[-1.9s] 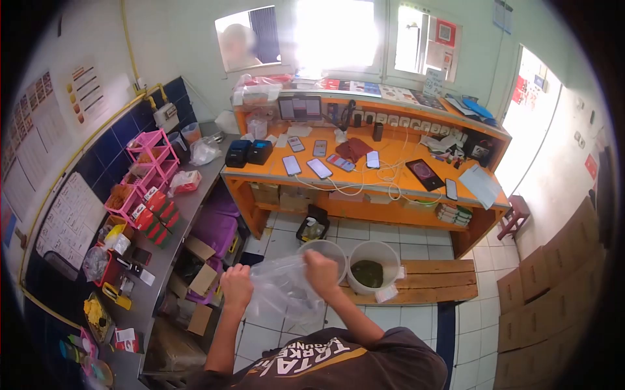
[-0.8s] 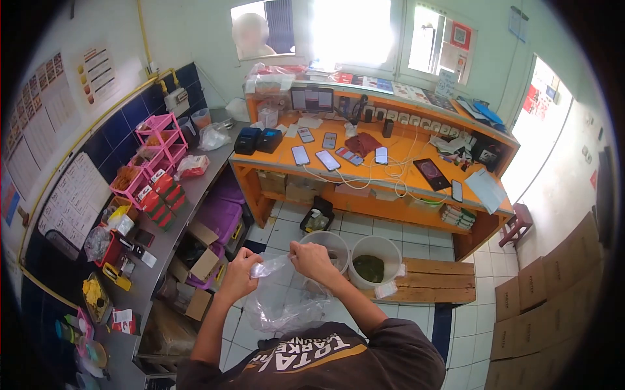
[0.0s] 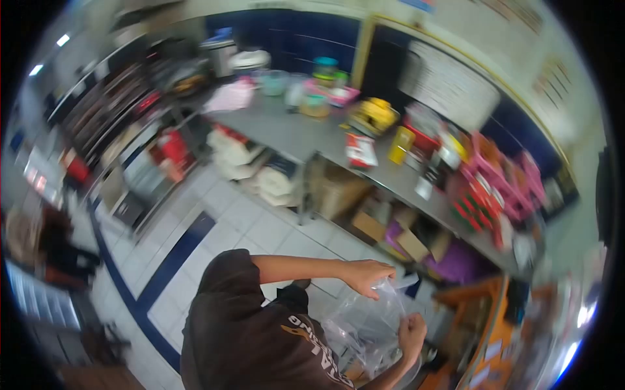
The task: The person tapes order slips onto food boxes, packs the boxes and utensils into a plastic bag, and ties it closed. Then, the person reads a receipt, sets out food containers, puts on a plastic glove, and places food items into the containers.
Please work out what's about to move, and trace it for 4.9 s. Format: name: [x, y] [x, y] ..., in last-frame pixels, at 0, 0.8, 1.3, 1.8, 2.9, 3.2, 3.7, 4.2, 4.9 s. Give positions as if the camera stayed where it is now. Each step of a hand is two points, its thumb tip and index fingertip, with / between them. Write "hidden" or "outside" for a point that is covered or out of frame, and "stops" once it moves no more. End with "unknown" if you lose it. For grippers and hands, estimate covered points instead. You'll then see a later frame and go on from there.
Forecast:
large clear plastic bag: [369, 327] [266, 260] [245, 257] [257, 300] [371, 283] [444, 281] [507, 246] [514, 261] [516, 229]
small food box wrapped in plastic: [504, 232] [504, 232] [504, 232] [504, 232] [504, 232] [504, 232] [504, 232] [505, 234] [536, 230]
left hand: [374, 296]/[390, 278] [238, 243]/[239, 240] [198, 244]/[198, 242] [224, 302]/[224, 297] [342, 251]/[343, 245] [420, 244]/[427, 235] [504, 221]/[501, 215] [503, 233]/[494, 240] [497, 190]/[497, 175]
right hand: [403, 319]/[405, 324] [283, 248]/[286, 233] [297, 225]/[302, 220] [286, 288]/[293, 288] [403, 314]/[403, 313] [464, 310]/[460, 311] [516, 276]/[515, 281] [523, 274]/[523, 274] [530, 234]/[528, 231]

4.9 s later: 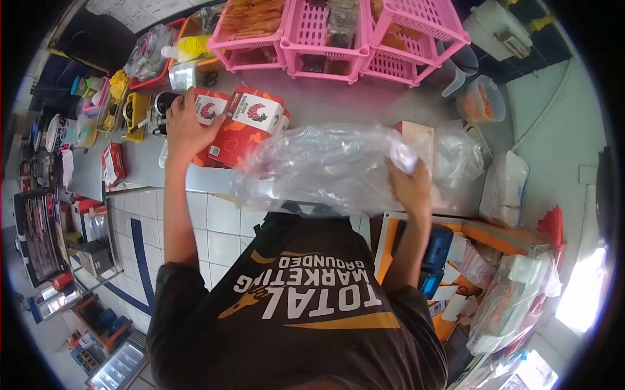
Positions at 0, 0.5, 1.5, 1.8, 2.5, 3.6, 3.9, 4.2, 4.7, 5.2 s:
large clear plastic bag: [327, 168] [331, 169] [343, 163] [357, 159] [348, 167] [357, 167] [348, 166] [352, 162] [356, 166] [345, 160]
red food box with rooster logo: [248, 127] [262, 126] [351, 139] [332, 135] [322, 152] [322, 152] [322, 152] [322, 152] hidden hidden
red food box with rooster logo: [206, 125] [206, 125] [206, 125] [206, 125] [213, 124] [364, 164] stops
red food box with rooster logo: [215, 138] [215, 138] [215, 138] [215, 138] [215, 138] [215, 138] [214, 129] [215, 129] [343, 168] [315, 140]
left hand: [216, 116]/[195, 90] [269, 136]/[250, 88] [362, 120]/[364, 126] [351, 148]/[340, 103] [221, 128]/[203, 87] [286, 141]/[284, 119] [222, 140]/[202, 101] [226, 135]/[204, 95] [350, 165]/[334, 120] [308, 150]/[293, 111]
right hand: [390, 167]/[389, 153] [379, 163]/[380, 163] [371, 202]/[380, 199] [404, 200]/[402, 201] [413, 172]/[421, 167] [448, 173]/[436, 183] [440, 168]/[430, 179] [435, 165]/[427, 173] [433, 161]/[426, 170] [437, 150]/[430, 166]

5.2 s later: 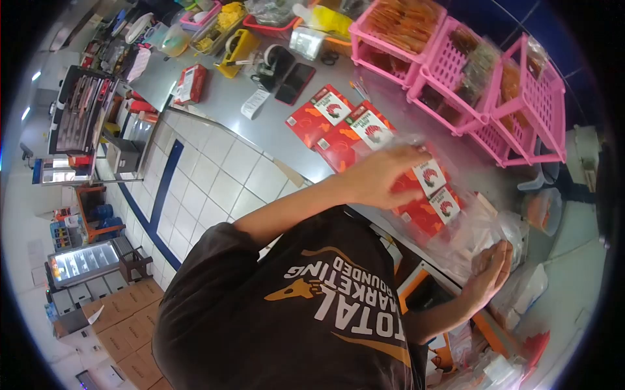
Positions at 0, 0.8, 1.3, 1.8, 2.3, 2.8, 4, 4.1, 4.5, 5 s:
large clear plastic bag: [435, 210] [445, 210] [444, 219] [442, 200] [446, 196] [442, 199] [459, 212] [461, 214] [453, 206] [425, 190]
red food box with rooster logo: [354, 137] [360, 137] [449, 220] [445, 211] [445, 211] hidden hidden hidden hidden hidden
red food box with rooster logo: [318, 116] [318, 116] [318, 116] [318, 116] [337, 106] [465, 209] [466, 225] stops
red food box with rooster logo: hidden hidden [354, 142] [354, 142] [354, 142] [354, 142] [398, 131] [429, 169] [444, 184] [441, 180]
left hand: [413, 184]/[418, 144] [374, 137]/[379, 95] [470, 229]/[468, 185] [358, 121]/[353, 90] [340, 114]/[339, 71] [463, 226]/[468, 183] [401, 143]/[402, 86] [429, 175]/[443, 114] [441, 197]/[443, 142] [375, 153]/[372, 151]
right hand: [506, 243]/[494, 252] [505, 247]/[495, 251] [492, 246]/[488, 244] [502, 240]/[502, 236] [500, 239]/[500, 235] [490, 238]/[494, 226] [490, 244]/[495, 232] [491, 240]/[495, 227] [483, 237]/[489, 224] [410, 198]/[437, 164]

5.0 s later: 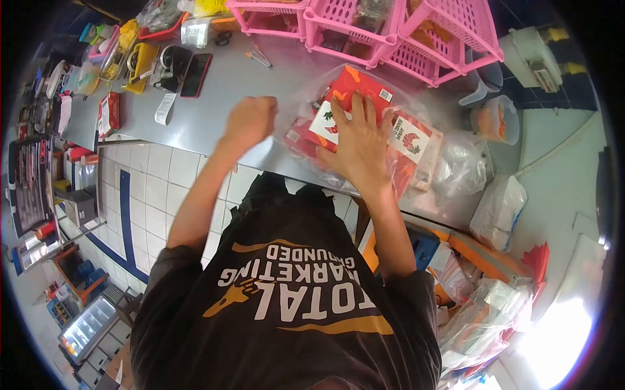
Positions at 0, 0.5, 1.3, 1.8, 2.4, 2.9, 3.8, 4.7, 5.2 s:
large clear plastic bag: [347, 132] [345, 128] [303, 112] [210, 131] [211, 129] [197, 119] [194, 105] [209, 110] [204, 110]
red food box with rooster logo: [405, 151] [405, 151] [364, 146] [289, 141] [255, 112] [259, 100] stops
red food box with rooster logo: [350, 109] [350, 109] [250, 78] [198, 107] [201, 110] [193, 101] stops
red food box with order slip: [108, 114] [108, 114] [108, 114] [108, 114] [108, 114] [106, 111] [237, 105] [216, 112] [216, 112]
left hand: [275, 111]/[272, 111] [298, 109]/[289, 103] [121, 49]/[196, 29] [137, 80]/[167, 75] [175, 93]/[190, 87] [110, 105]/[93, 109] [183, 127]/[177, 53] [154, 106]/[157, 90] [104, 83]/[108, 76]
right hand: [323, 144]/[339, 99] [381, 145]/[404, 136] [484, 167]/[474, 163] [347, 146]/[336, 145] [285, 116]/[284, 117] [211, 123]/[223, 127] [259, 89]/[255, 76] outside outside

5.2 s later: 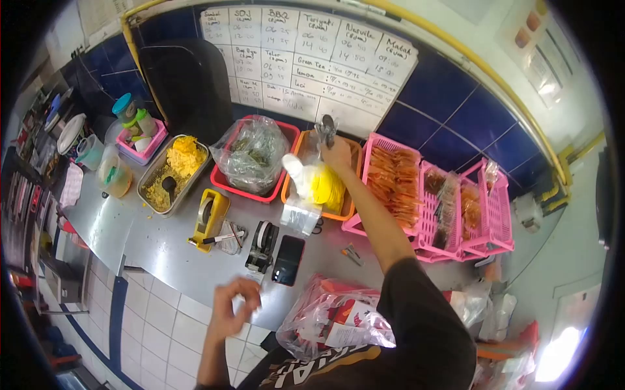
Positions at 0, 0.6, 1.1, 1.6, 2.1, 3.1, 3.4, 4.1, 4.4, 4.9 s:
large clear plastic bag: [332, 320] [332, 320] [332, 320] [345, 329] [364, 316] [371, 304] stops
bunch of wrapped black plastic spoons: [326, 132] [392, 160] [391, 228] [387, 331] [387, 289] hidden hidden hidden hidden hidden
bunch of wrapped black plastic spoons: hidden hidden hidden hidden hidden hidden hidden hidden [289, 307] [269, 347]
left hand: [258, 299]/[260, 288] [373, 210]/[373, 195] [377, 265]/[382, 247] [383, 333]/[401, 318] [370, 300]/[382, 289] [217, 357]/[218, 355] [239, 374]/[241, 374] [250, 364]/[253, 363] [249, 363]/[252, 362] [261, 356]/[260, 346]
right hand: [321, 144]/[330, 144] [411, 200]/[399, 192] [406, 296]/[422, 250] [432, 308]/[435, 305] [453, 317]/[450, 310] [249, 363]/[248, 360] [282, 310]/[281, 307] [282, 297]/[285, 294] [285, 304]/[291, 303] [274, 341]/[273, 340]

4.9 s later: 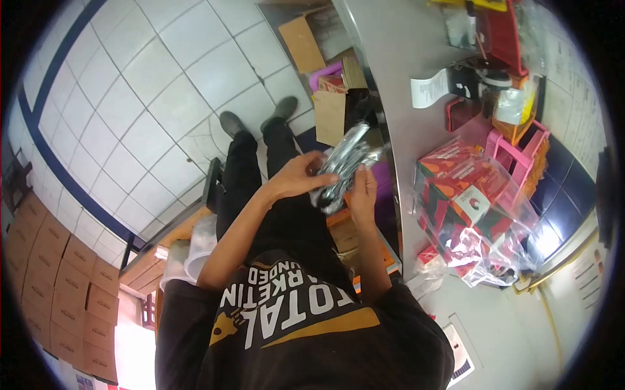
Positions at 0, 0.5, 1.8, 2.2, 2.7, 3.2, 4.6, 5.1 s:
large clear plastic bag: [474, 214] [474, 214] [474, 214] [474, 214] [474, 214] [474, 214] [485, 225] [480, 234]
bunch of wrapped black plastic spoons: [344, 168] [289, 242] [551, 232] [549, 247] [554, 249] [569, 242] hidden hidden
small bunch of wrapped black plastic spoons: hidden [216, 127] outside [511, 51] [528, 94] stops
left hand: [329, 176]/[325, 156] [250, 246]/[247, 218] unknown
right hand: [360, 164]/[351, 161] [304, 277]/[325, 241] [525, 257]/[528, 250] [541, 262]/[545, 245] [546, 253]/[553, 238] [570, 241]/[568, 225] [508, 304]/[507, 300] [504, 311]/[506, 303]

